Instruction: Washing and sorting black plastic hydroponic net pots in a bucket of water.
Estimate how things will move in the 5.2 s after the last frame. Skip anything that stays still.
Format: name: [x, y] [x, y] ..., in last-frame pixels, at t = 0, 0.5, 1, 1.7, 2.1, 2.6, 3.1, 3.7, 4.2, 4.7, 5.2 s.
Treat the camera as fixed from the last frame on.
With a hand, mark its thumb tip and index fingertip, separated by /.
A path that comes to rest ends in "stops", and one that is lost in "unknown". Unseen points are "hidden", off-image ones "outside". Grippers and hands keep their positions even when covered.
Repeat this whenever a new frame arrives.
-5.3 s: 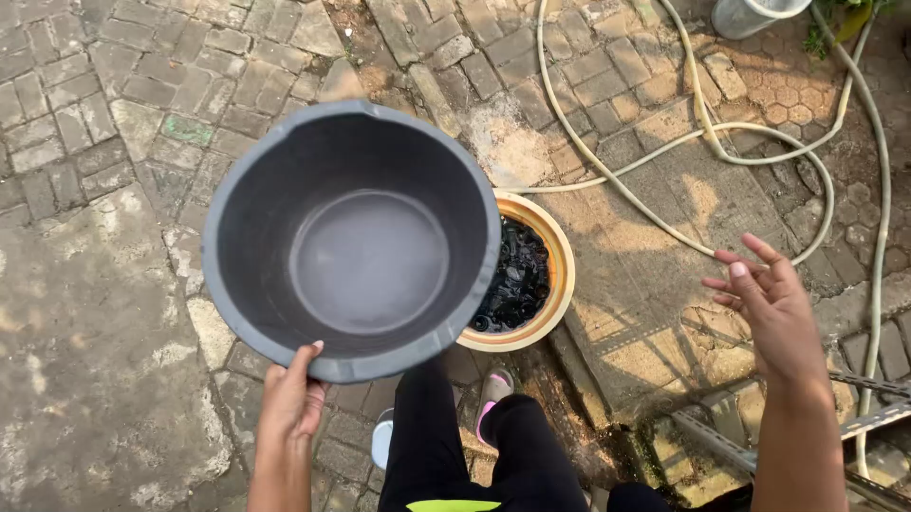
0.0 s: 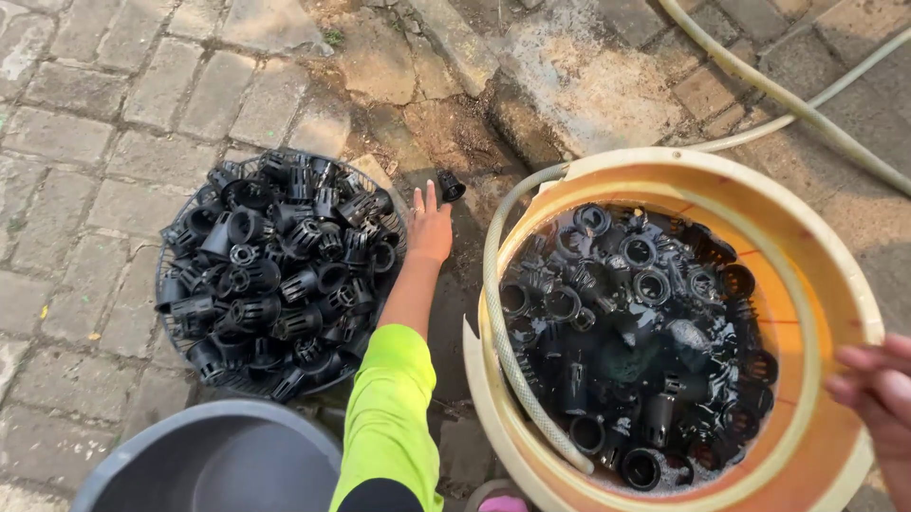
black plastic net pot: [450, 186] [450, 186] [472, 152] hidden hidden hidden [683, 422] outside outside stops
dark green scrubbing net: hidden hidden hidden hidden hidden [711, 371] [728, 380] [759, 396] [714, 379] [678, 366] [648, 355]
left hand: [444, 225]/[449, 209] [458, 211]/[487, 193] [474, 168]/[465, 163] [563, 349]/[564, 336] [566, 347]/[566, 334] [628, 373]/[629, 346] [677, 401]/[666, 350] [264, 462]/[232, 441] [296, 417]/[249, 396] [527, 290]/[522, 277] [553, 313]/[556, 315]

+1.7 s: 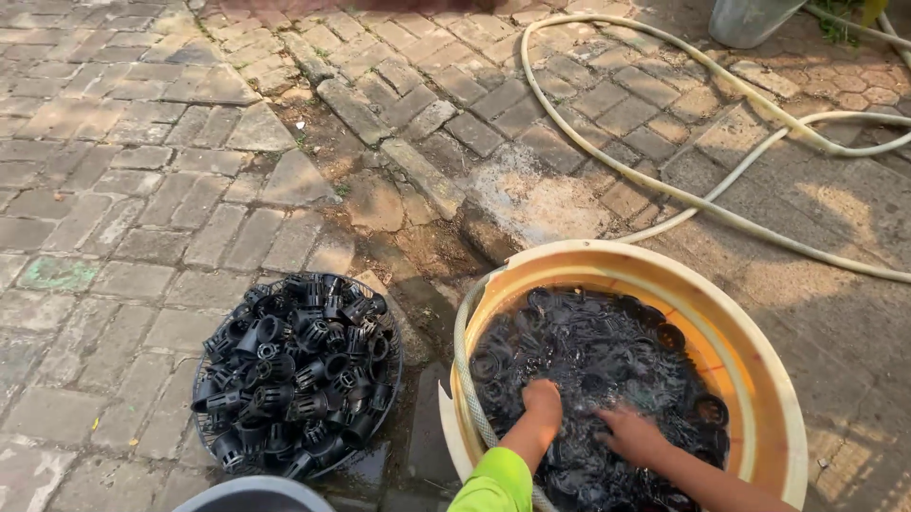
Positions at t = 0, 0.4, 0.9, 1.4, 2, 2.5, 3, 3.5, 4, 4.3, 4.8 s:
black plastic net pot: hidden hidden hidden [599, 411] outside outside stops
dark green scrubbing net: hidden hidden [669, 401] [671, 399] [674, 397] [646, 392] [623, 389] [603, 385] [596, 396] [596, 401] [580, 400]
black plastic net pot: hidden hidden hidden hidden hidden hidden hidden [534, 372] [565, 397] [569, 406] [560, 421]
left hand: [551, 405]/[552, 392] [550, 399]/[550, 387] [595, 408]/[593, 383] [616, 412]/[600, 370] [279, 506]/[254, 490] [308, 460]/[271, 441] [508, 348]/[503, 338] [525, 361]/[529, 364] [555, 387]/[561, 381] [552, 391]/[557, 385] [552, 411]/[550, 399]
right hand: [595, 443]/[586, 408] [604, 449]/[604, 407] [708, 385]/[709, 370] unknown

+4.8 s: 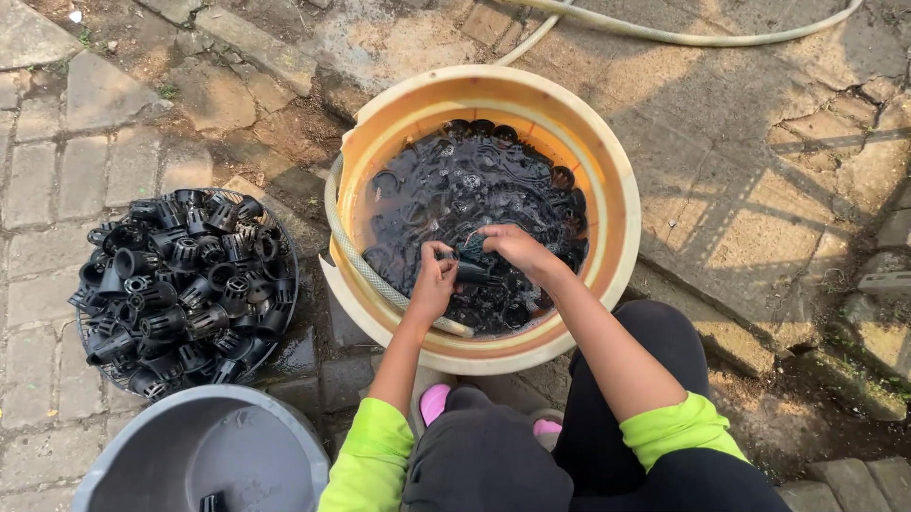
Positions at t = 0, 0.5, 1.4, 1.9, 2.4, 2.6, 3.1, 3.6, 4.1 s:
dark green scrubbing net: [480, 247] [489, 253] [511, 259] [514, 218] [495, 243] [495, 238] [502, 243] [491, 254] [503, 248]
black plastic net pot: [467, 270] [459, 243] [464, 235] [467, 230] [463, 219] [466, 228] [467, 231] [469, 234] [485, 232]
left hand: [457, 264]/[454, 255] [454, 253]/[445, 234] [437, 270]/[444, 257] [447, 222]/[457, 213] [489, 218]/[450, 199] [492, 222]/[454, 204] [486, 219]/[455, 216] [463, 210]/[463, 228] [481, 209]/[470, 228]
right hand: [483, 251]/[467, 246] [488, 230]/[478, 235] [513, 277]/[505, 253] [499, 222]/[515, 200] [488, 242]/[493, 222] [490, 244]/[490, 225] [488, 245]/[493, 236] [485, 248]/[487, 238] [498, 244]/[503, 232]

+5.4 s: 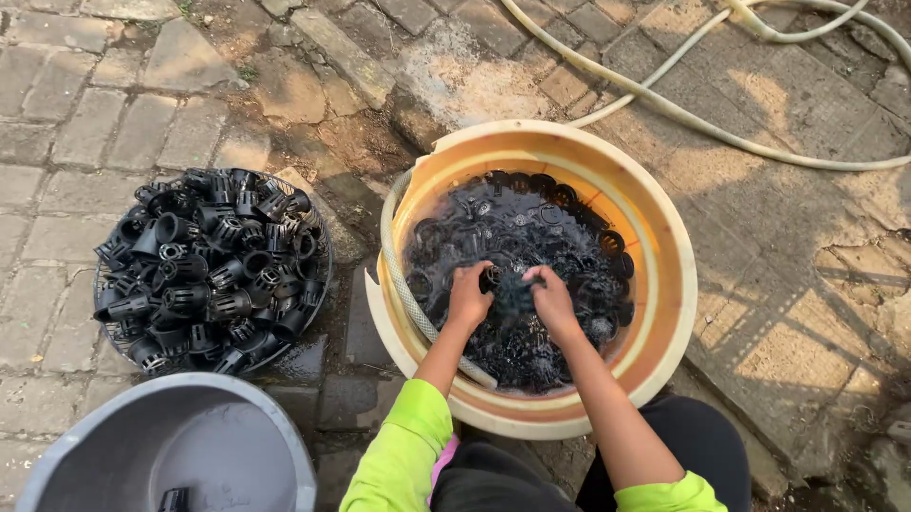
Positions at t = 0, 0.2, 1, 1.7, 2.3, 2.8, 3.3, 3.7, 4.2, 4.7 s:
dark green scrubbing net: [524, 284] [518, 266] [540, 249] [558, 234] [532, 263] [511, 303] [532, 265] [536, 262] [528, 261] [515, 271]
black plastic net pot: [490, 279] [493, 268] [460, 252] [425, 235] [287, 367] [162, 487] [162, 487] hidden hidden hidden
black plastic net pot: hidden hidden hidden hidden hidden hidden [467, 262] [510, 266] [507, 278] [495, 266]
left hand: [489, 299]/[487, 269] [494, 286]/[489, 255] [477, 272]/[471, 262] [444, 250]/[423, 225] [206, 377]/[150, 375] [444, 273]/[421, 262] [457, 250]/[448, 242] [513, 273]/[515, 259] [500, 279]/[504, 269] [489, 247]/[496, 247]
right hand: [532, 292]/[525, 282] [516, 268]/[514, 256] [519, 297]/[522, 272] [549, 227]/[559, 236] [532, 265]/[535, 246] [520, 310]/[511, 289] [518, 276]/[536, 253] [541, 270]/[538, 251] [526, 264]/[520, 250] [504, 269]/[512, 260]

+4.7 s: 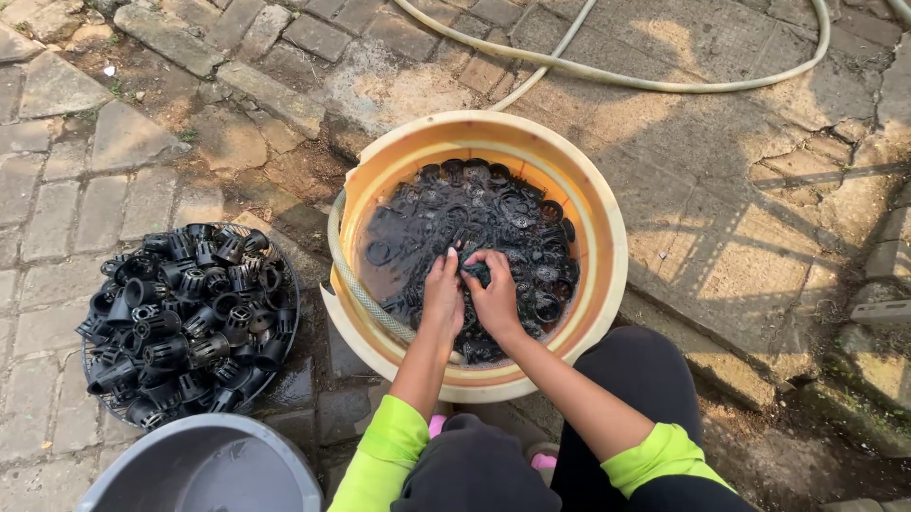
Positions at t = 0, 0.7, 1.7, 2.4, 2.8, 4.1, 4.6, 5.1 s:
dark green scrubbing net: [477, 272] [501, 262] [502, 259] [499, 276] [491, 251] [521, 264] [498, 259] [512, 275]
black plastic net pot: [461, 270] [459, 282] [475, 263] [478, 233] [468, 219] [497, 243] [480, 245] [441, 266]
left hand: [450, 253]/[459, 251] [450, 275]/[452, 274] [481, 277]/[463, 246] [497, 231]/[484, 226] [490, 209]/[459, 203] [494, 232]/[498, 232] [482, 239]/[483, 227] [460, 266]/[441, 267]
right hand: [465, 272]/[471, 262] [497, 261]/[498, 250] [490, 255]/[497, 242] [489, 266]/[495, 238] [483, 254]/[484, 235] [503, 256]/[502, 253] [492, 264]/[488, 263] [515, 291]/[512, 285]

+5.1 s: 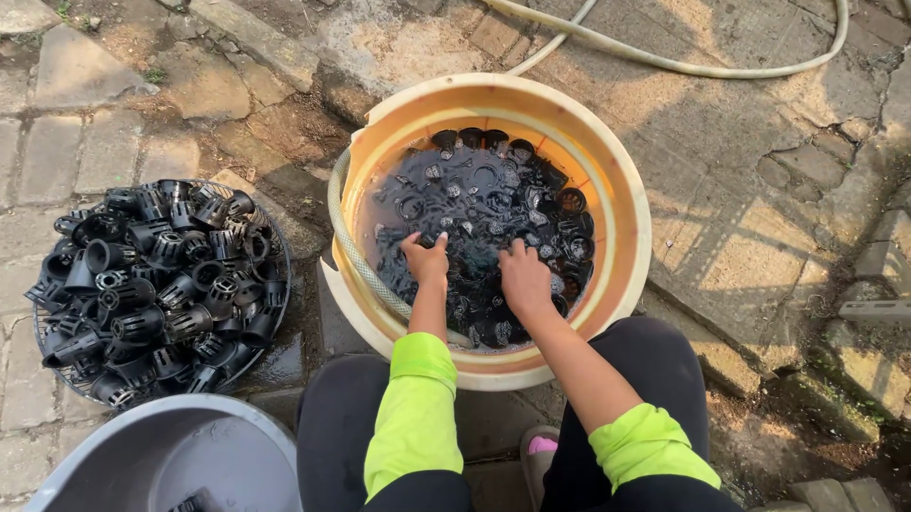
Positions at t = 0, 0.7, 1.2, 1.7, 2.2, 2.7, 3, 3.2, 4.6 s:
dark green scrubbing net: [507, 253] [502, 240] [495, 246] [490, 252] [480, 244] [497, 251] [471, 253] [487, 256] [499, 234]
black plastic net pot: [430, 239] [483, 247] [465, 246] [445, 259] [467, 251] [455, 257] [450, 260] [440, 234] outside
left hand: [450, 241]/[430, 240] [478, 257]/[474, 228] [471, 252]/[465, 243] [439, 269]/[440, 247] [467, 263]/[464, 238] [434, 284]/[429, 264] [439, 263]/[431, 262] [450, 233]/[433, 226] [345, 182]/[318, 152]
right hand: [509, 270]/[506, 263] [489, 231]/[496, 227] [473, 237]/[476, 229] [496, 268]/[501, 248] [483, 241]/[478, 234] [505, 252]/[506, 241] [485, 264]/[486, 249] [487, 267]/[488, 255] [489, 237]/[495, 224]

